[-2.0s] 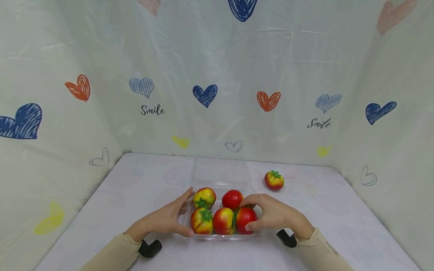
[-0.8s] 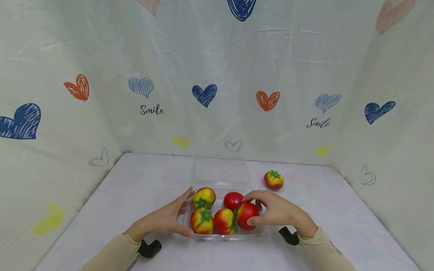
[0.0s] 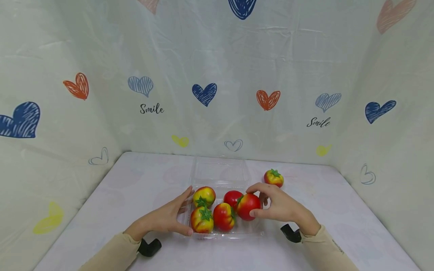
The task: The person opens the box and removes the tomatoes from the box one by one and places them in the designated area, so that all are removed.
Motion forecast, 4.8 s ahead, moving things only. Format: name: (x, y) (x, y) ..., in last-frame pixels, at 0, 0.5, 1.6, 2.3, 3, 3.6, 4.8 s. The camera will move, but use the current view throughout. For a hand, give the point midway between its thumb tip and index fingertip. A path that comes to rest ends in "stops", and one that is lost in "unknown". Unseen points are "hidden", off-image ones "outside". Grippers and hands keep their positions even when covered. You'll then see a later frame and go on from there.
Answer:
red and yellow tomato: (249, 206) (250, 201) (253, 189) (254, 187) (255, 185) (256, 185) (266, 174)
right hand: (247, 206) (249, 200) (252, 191) (252, 189) (254, 185) (256, 185) (267, 176)

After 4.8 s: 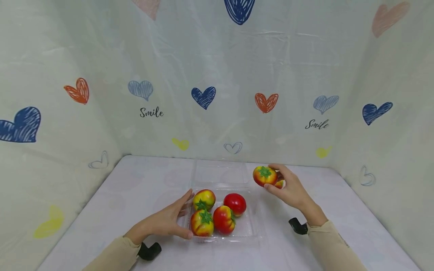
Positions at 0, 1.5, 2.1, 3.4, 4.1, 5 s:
red and yellow tomato: (265, 176) (292, 170) (295, 173) (293, 181) stops
right hand: (267, 178) (293, 173) (297, 175) (295, 182) stops

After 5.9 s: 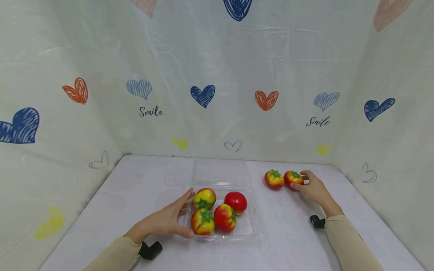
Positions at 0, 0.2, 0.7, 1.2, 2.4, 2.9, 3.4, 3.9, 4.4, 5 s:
right hand: (295, 180) (297, 179) (294, 173) (278, 175) (252, 185) (244, 191) (239, 196) (237, 199) (237, 202) (237, 206)

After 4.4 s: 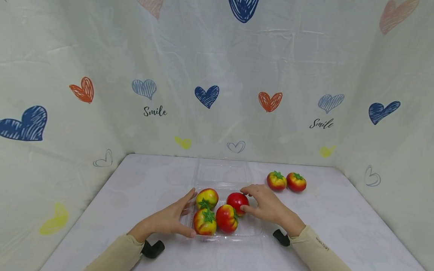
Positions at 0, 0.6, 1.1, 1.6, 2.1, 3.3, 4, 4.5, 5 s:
red and yellow tomato: (238, 203) (238, 203) (239, 203) (240, 202) (241, 203) (246, 194) (250, 190) stops
right hand: (239, 203) (239, 207) (239, 207) (239, 206) (239, 207) (244, 196) (248, 191) (251, 190) (247, 191)

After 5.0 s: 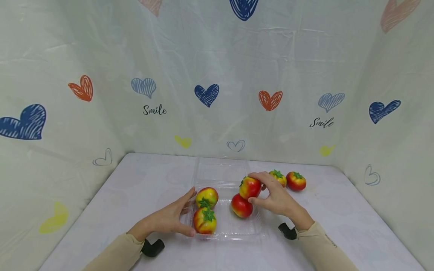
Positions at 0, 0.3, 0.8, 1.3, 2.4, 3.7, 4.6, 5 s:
red and yellow tomato: (250, 188) (251, 188) (252, 185) (252, 184) (252, 184) (265, 179) (286, 176) (297, 172)
right hand: (247, 190) (249, 190) (249, 187) (252, 186) (251, 186) (264, 182) (287, 178) (298, 175)

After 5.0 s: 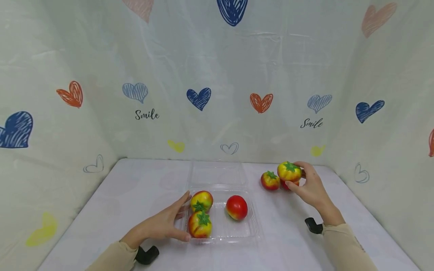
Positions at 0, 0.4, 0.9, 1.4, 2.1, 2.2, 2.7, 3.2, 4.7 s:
red and yellow tomato: (290, 172) (296, 171) (304, 171) (309, 172) (312, 176) (311, 178) (310, 179) (311, 181) (310, 183)
right hand: (291, 175) (297, 174) (305, 173) (311, 173) (314, 177) (313, 178) (311, 181) (311, 183) (311, 185)

